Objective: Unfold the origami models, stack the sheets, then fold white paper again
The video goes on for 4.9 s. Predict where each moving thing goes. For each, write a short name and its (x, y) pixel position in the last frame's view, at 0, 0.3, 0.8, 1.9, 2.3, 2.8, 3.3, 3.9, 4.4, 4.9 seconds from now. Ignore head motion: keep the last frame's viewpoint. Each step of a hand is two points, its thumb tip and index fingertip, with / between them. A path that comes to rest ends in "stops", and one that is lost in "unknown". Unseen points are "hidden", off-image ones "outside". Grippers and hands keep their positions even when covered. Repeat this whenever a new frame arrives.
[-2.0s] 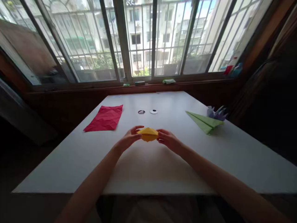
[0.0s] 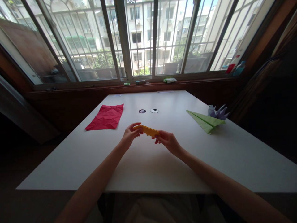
yellow origami paper: (148, 131) (146, 128) (149, 129) (151, 133) (151, 133) (152, 134) (154, 135) (154, 135) (152, 137) (150, 130)
left hand: (143, 129)/(141, 124) (143, 127)/(145, 125) (151, 134)/(151, 127) (152, 135)/(153, 126) (150, 135)/(154, 128) (153, 139)/(155, 128) (152, 138)/(154, 130) (151, 135)/(152, 130) (151, 134)/(149, 138) (151, 137)/(148, 139)
right hand: (156, 136)/(152, 135) (156, 136)/(150, 132) (154, 138)/(153, 134) (155, 137)/(153, 135) (156, 139)/(154, 136) (154, 141)/(155, 139) (154, 141)/(158, 141) (155, 139)/(158, 139) (154, 137)/(158, 138) (159, 137)/(155, 130)

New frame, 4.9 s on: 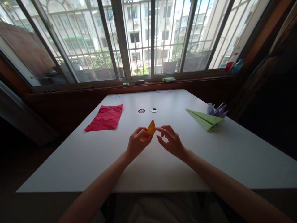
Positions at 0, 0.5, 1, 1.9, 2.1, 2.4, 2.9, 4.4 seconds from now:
yellow origami paper: (150, 130) (151, 131) (153, 132) (149, 138) (152, 133) (154, 132) (150, 133) (148, 131)
left hand: (151, 136)/(148, 139) (152, 138)/(148, 139) (151, 137)/(147, 137) (150, 134)/(149, 134) (151, 139)/(151, 133) (150, 135)/(151, 132) (145, 129)/(147, 130) (140, 125)/(145, 127)
right hand: (159, 136)/(155, 130) (159, 136)/(156, 133) (157, 140)/(157, 140) (154, 138)/(155, 140) (155, 136)/(155, 138) (156, 134)/(157, 135) (156, 137)/(156, 137) (158, 132)/(158, 127)

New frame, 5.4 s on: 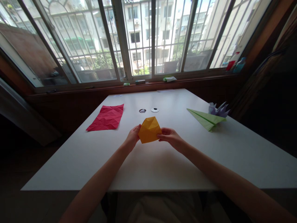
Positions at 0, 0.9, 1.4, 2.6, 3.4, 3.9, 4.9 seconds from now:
yellow origami paper: (150, 130) (148, 130) (153, 128) (153, 131) (152, 131) (152, 130) (151, 138)
left hand: (142, 124)/(145, 127) (141, 124)/(143, 127) (147, 129)/(144, 125) (151, 135)/(150, 125) (152, 136)/(150, 124) (152, 132)/(147, 122) (147, 129)/(148, 128)
right hand: (158, 136)/(156, 133) (159, 137)/(157, 132) (163, 128)/(166, 123) (164, 130)/(162, 129) (157, 135)/(157, 129) (158, 136)/(159, 127) (157, 136)/(156, 134)

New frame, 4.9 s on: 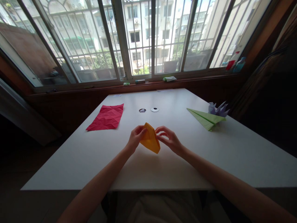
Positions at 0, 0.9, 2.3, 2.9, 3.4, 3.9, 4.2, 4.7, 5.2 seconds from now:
yellow origami paper: (150, 138) (151, 138) (150, 133) (151, 132) (152, 132) (153, 129) (151, 128) (156, 135) (157, 136)
left hand: (147, 129)/(148, 128) (148, 129)/(148, 129) (141, 125)/(141, 124) (139, 124)/(140, 124) (139, 124)/(141, 124) (148, 133)/(143, 132) (146, 132)/(145, 135) (152, 137)/(151, 140) (142, 133)/(152, 136)
right hand: (157, 136)/(155, 134) (156, 137)/(160, 138) (161, 132)/(162, 131) (164, 126)/(163, 125) (164, 126)/(169, 128) (169, 129)/(167, 131) (167, 130)/(163, 130) (162, 130)/(159, 122) (164, 128)/(161, 125)

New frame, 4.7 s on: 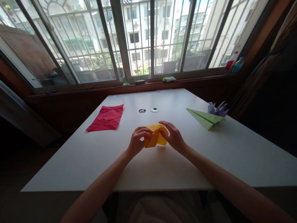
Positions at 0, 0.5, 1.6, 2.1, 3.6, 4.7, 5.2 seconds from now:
yellow origami paper: (155, 135) (156, 137) (160, 133) (161, 128) (155, 123) (153, 124) (152, 123)
left hand: (152, 138)/(151, 141) (142, 134)/(152, 137) (152, 142)/(157, 137) (149, 137)/(151, 139) (138, 126)/(137, 118) (135, 130)/(136, 118) (132, 128)/(133, 117)
right hand: (162, 130)/(158, 123) (163, 128)/(161, 125) (167, 123)/(165, 122) (172, 120)/(170, 123) (174, 120)/(173, 125) (175, 119)/(171, 119) (173, 120)/(172, 122)

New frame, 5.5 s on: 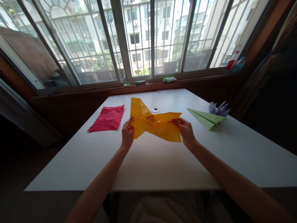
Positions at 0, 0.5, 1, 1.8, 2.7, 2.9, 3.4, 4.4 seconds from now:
yellow origami paper: (153, 123) (155, 122) (156, 121) (162, 125) (157, 131) (158, 140) (150, 132) (163, 124)
left hand: (132, 127)/(133, 117) (132, 126)/(132, 117) (132, 126)/(133, 117) (143, 125)/(145, 123) (143, 128)/(147, 127) (148, 133)/(152, 134) (143, 126)/(147, 125) (141, 125)/(155, 131)
right hand: (173, 119)/(172, 120) (173, 120)/(172, 120) (172, 121)/(171, 119) (171, 122)/(167, 119) (169, 125)/(165, 123) (162, 133)/(159, 131) (161, 139)/(155, 134) unknown

